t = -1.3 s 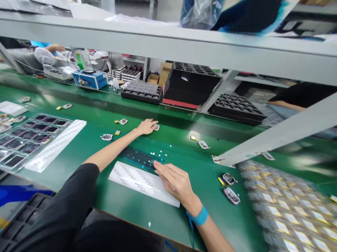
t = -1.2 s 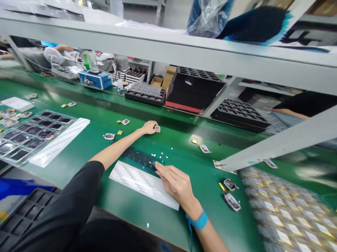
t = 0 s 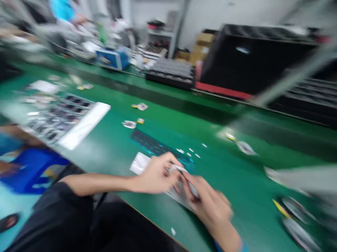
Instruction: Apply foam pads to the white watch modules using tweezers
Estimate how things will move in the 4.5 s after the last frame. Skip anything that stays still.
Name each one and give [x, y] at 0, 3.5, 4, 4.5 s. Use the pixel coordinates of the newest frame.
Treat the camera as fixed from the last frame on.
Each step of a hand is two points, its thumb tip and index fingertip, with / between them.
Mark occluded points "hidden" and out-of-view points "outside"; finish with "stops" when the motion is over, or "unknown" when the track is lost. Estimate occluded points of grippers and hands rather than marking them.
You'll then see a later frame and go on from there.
white watch module with yellow battery: [176, 170] hidden hidden [172, 159]
metal tweezers: [191, 187] hidden hidden [209, 178]

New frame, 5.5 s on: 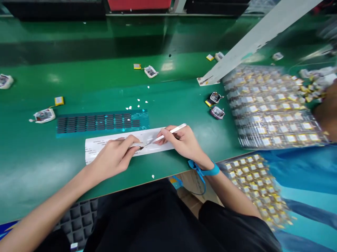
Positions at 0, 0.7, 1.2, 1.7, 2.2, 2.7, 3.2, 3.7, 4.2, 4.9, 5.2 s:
white watch module with yellow battery: [138, 146] [126, 137] [128, 139] [128, 140] [127, 132] [132, 134] [134, 134] [94, 110] [93, 114] [112, 122] [112, 121]
metal tweezers: [166, 134] [164, 123] [155, 123] [155, 122] [169, 104] [160, 112] [163, 109] [131, 133] [132, 137] [145, 117] [148, 112]
left hand: [137, 145]/[139, 145] [134, 144]/[138, 129] [134, 146]/[137, 129] [135, 147]/[137, 131] [126, 131]/[133, 127] [128, 131]/[136, 129] [129, 133]/[137, 132] [92, 105]/[95, 114] [98, 111]/[94, 119] [116, 122]/[107, 130] [115, 121]/[109, 128]
right hand: [160, 130]/[156, 140] [152, 118]/[143, 139] [145, 120]/[135, 138] [146, 116]/[139, 139] [160, 104]/[151, 113] [152, 113]/[144, 117] [152, 110]/[142, 106] [130, 136]/[105, 126] [127, 138]/[108, 132] [137, 122]/[130, 121] [140, 116]/[131, 117]

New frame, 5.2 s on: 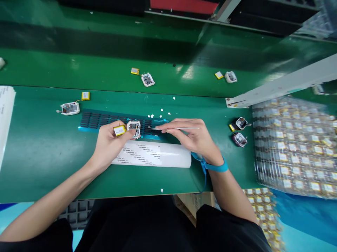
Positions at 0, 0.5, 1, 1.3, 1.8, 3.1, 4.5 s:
white watch module with yellow battery: [134, 129] [133, 128] [128, 133] [138, 142] [138, 143] [139, 147] [140, 148]
metal tweezers: [175, 129] [203, 126] [184, 150] [172, 165] [172, 166] [179, 164] [176, 168]
small black foam pad: [150, 129] [166, 110] [149, 129] [138, 140] [139, 140] hidden hidden
left hand: [138, 130]/[129, 134] [131, 131]/[130, 128] [136, 128]/[135, 134] [144, 143]/[144, 145] [143, 144]/[143, 148] [145, 146]/[144, 152] [144, 149]/[144, 154]
right hand: [164, 131]/[156, 130] [189, 123]/[182, 118] unknown

